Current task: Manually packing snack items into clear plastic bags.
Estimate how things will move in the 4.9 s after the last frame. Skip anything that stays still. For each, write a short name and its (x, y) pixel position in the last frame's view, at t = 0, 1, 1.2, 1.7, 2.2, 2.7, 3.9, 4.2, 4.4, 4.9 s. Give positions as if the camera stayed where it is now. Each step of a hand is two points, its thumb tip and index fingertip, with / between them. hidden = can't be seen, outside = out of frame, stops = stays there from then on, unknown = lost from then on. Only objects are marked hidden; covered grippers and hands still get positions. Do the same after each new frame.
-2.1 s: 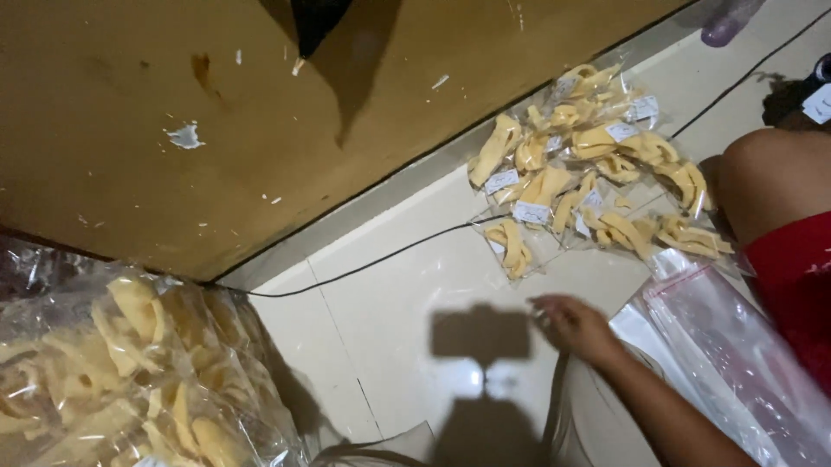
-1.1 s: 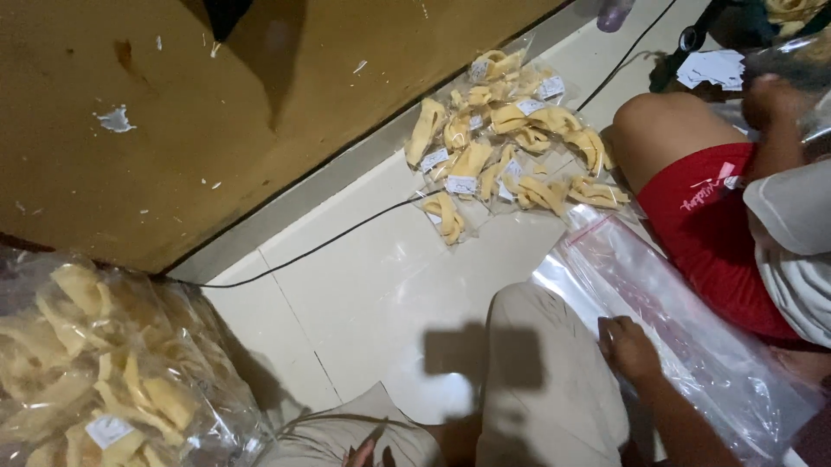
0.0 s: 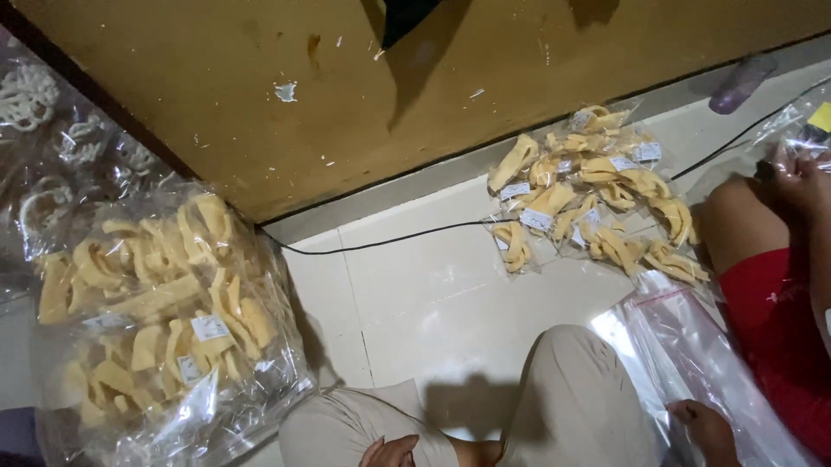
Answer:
large clear plastic bag: (656, 383) (521, 287) (508, 214) (469, 286) (473, 301) (427, 258) (454, 305) (449, 309) (453, 312) (460, 330)
left hand: (411, 450)/(415, 440) (441, 351)/(415, 311) (416, 343)/(377, 299) (459, 378)/(480, 370) (444, 387)/(432, 361) (397, 376)/(394, 366) (479, 380)/(481, 370) (473, 378)/(469, 376) (480, 396)/(475, 379) (397, 403)/(396, 389)
right hand: (671, 406)/(670, 410) (577, 225)/(567, 244) (608, 171)/(589, 187) (550, 227)/(527, 204) (551, 215)/(545, 216) (462, 128)/(451, 133) (498, 387)/(485, 364) (484, 415)/(480, 367) (498, 391)/(489, 374) (530, 350)/(526, 342)

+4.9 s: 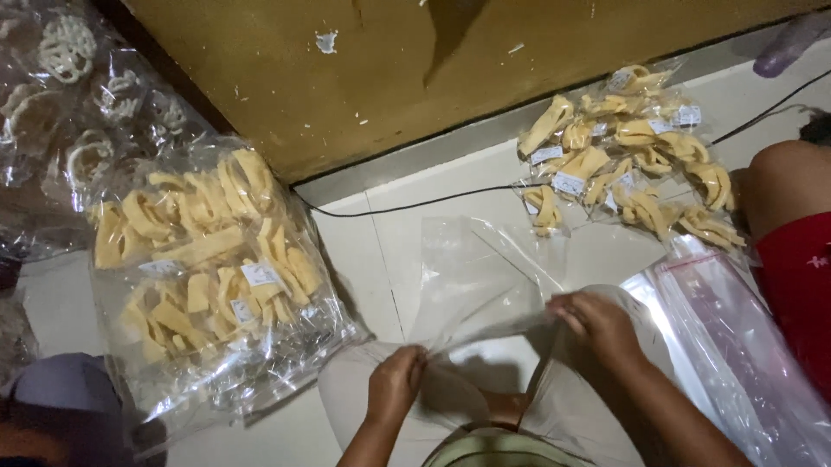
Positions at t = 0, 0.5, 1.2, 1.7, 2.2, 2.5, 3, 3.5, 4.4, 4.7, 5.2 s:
large clear plastic bag: (487, 296) (496, 309) (496, 288) (486, 125) (485, 271) (494, 277) (488, 288) (474, 280) (493, 292) (495, 295) (491, 298)
left hand: (423, 364)/(422, 351) (449, 362)/(437, 357) (457, 305)/(465, 301) (484, 289)/(467, 264) (469, 348)/(470, 346) (477, 365)/(481, 351) (465, 394)/(467, 397) (473, 354)/(468, 317) (500, 333)/(500, 320) (474, 315)/(475, 295) (538, 357)/(540, 328)
right hand: (558, 316)/(554, 309) (589, 265)/(587, 257) (534, 299)/(535, 274) (436, 219)/(448, 229) (485, 323)/(479, 314) (477, 356)/(471, 334) (503, 328)/(497, 319) (488, 343)/(477, 336) (508, 354)/(493, 331) (531, 364)/(526, 333) (535, 302)/(530, 275)

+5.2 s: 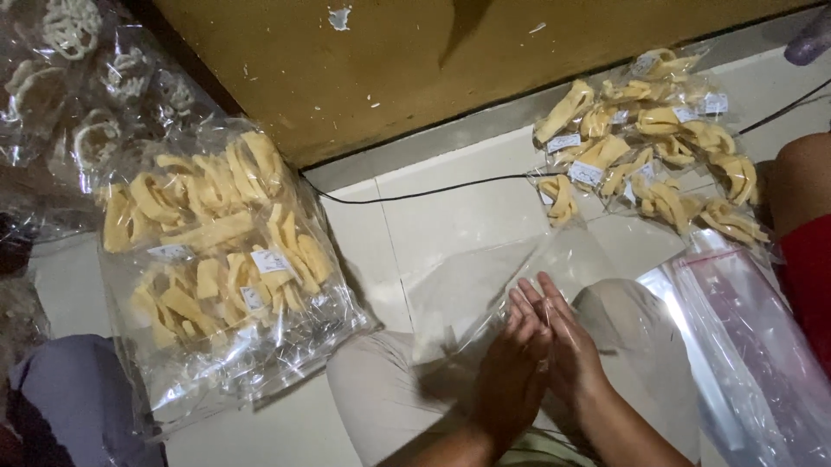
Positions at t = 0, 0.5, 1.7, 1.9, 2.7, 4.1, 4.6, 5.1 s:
large clear plastic bag: (500, 298) (480, 286) (510, 269) (510, 270) (504, 258) (493, 237) (482, 267) (470, 281)
left hand: (549, 361)/(551, 330) (544, 357)/(550, 347) (563, 375)/(571, 354) (573, 382)/(580, 360) (553, 361)/(562, 338) (563, 386)/(568, 364) (542, 374)/(552, 353) (525, 363)/(533, 339)
right hand: (546, 303)/(540, 275) (519, 278)/(514, 260) (550, 218)/(532, 209) (554, 223)/(550, 204) (500, 270)/(506, 251) (469, 228)/(484, 198) (465, 240)/(477, 210) (462, 287)/(472, 246)

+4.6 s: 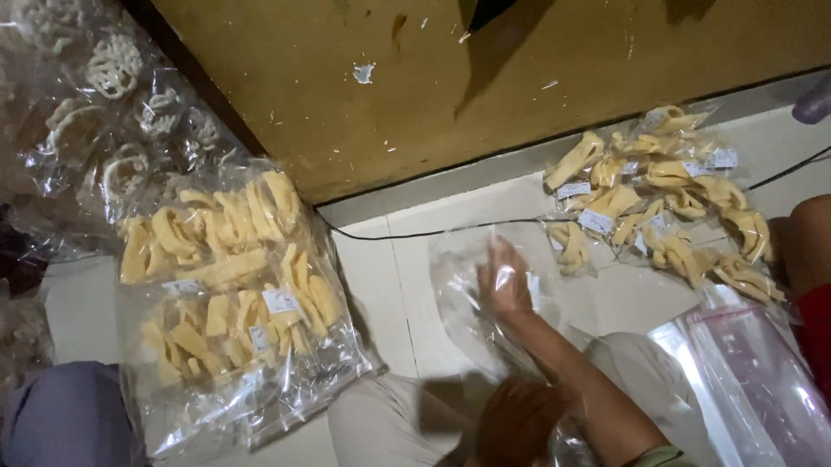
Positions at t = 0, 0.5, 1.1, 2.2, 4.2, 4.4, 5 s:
large clear plastic bag: (496, 298) (483, 312) (486, 287) (483, 288) (487, 276) stops
small packet of yellow snack strips: (567, 246) (567, 246) (567, 246) (567, 246) (452, 354) (453, 352) (455, 361)
small packet of yellow snack strips: (678, 256) (678, 256) (678, 256) (678, 256) (678, 256) (678, 256) (609, 253)
left hand: (556, 414)/(567, 392) (539, 400)/(547, 376) (509, 358)/(516, 339) (448, 368)/(456, 334) (431, 386)/(437, 369) (430, 387)/(442, 371) (433, 370)/(447, 370)
right hand: (478, 270)/(491, 241) (474, 317)/(485, 276) (485, 336)/(470, 318) (484, 376)/(471, 350) (592, 270)/(608, 262) (614, 268)/(633, 253) (633, 280)/(649, 247)

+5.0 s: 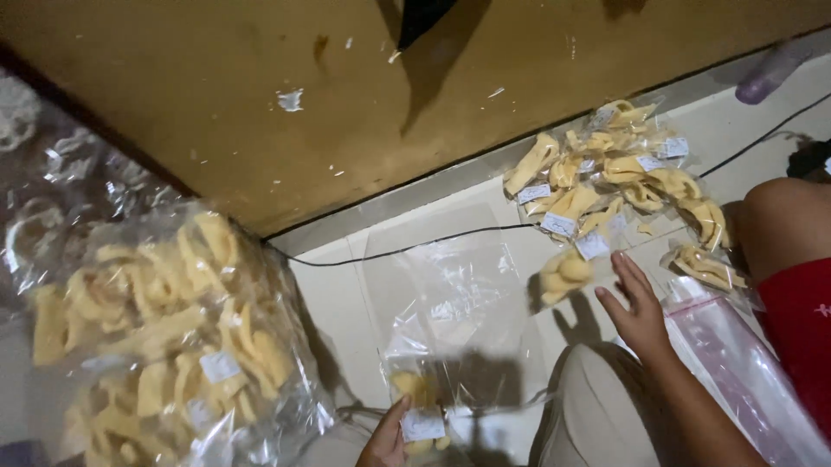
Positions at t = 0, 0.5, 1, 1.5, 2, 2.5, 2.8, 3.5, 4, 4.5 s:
small packet of yellow snack strips: (418, 409) (468, 419) (447, 366) (484, 424) (486, 456) (482, 449) (492, 458) outside outside outside
small packet of yellow snack strips: (574, 266) (538, 302) (463, 413) (517, 464) outside outside outside outside outside outside
left hand: (405, 401)/(421, 397) (467, 434)/(465, 398) (442, 409)/(450, 367) outside/(458, 379) outside/(472, 412) outside/(449, 402) outside/(465, 411) outside/(485, 438) outside/(472, 436) outside/(462, 420)
right hand: (600, 294)/(612, 257) (595, 330)/(599, 311) outside (520, 450)/(516, 374) (528, 443)/(531, 387) (533, 423)/(541, 433) (531, 422)/(515, 396) (468, 431)/(480, 414) (498, 414)/(508, 416) (485, 441)/(464, 408)

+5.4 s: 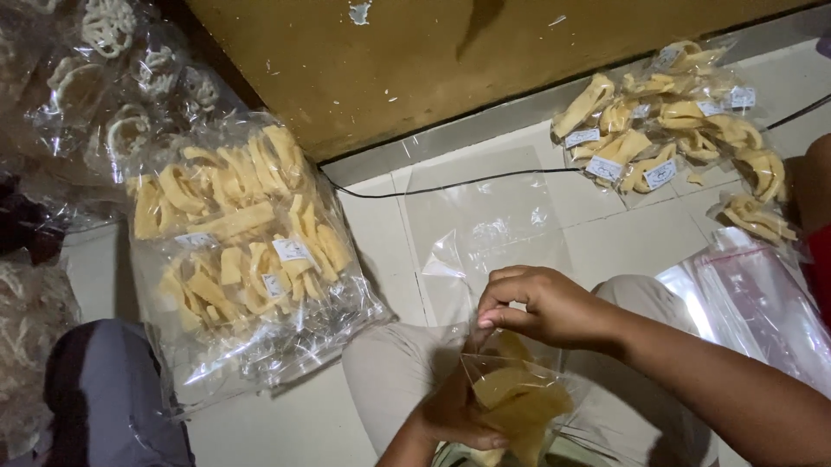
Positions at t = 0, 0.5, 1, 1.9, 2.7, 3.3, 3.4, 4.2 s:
large clear plastic bag: (486, 236) (486, 236) (486, 236) (486, 236) (493, 248) (494, 250) (496, 250) (496, 243)
small packet of yellow snack strips: (506, 381) (500, 374) (471, 344) (567, 317) (588, 335) (507, 322) (512, 313) (498, 270)
small packet of yellow snack strips: (530, 409) (522, 403) (495, 357) (586, 311) (617, 332) (520, 327) (527, 317) (522, 265)
left hand: (499, 443)/(519, 364) (506, 434)/(515, 360) (499, 384)/(464, 290) (519, 341)/(501, 304) (503, 297)/(508, 279) (486, 255)/(501, 230) (485, 251)/(500, 226) (553, 292)/(574, 274)
right hand: (486, 329)/(486, 326) (502, 315)/(508, 312) (539, 281)/(528, 245) (588, 337)/(594, 306) (607, 367)/(623, 312) (526, 354)/(534, 303) (532, 342)/(538, 290) (520, 295)/(528, 257)

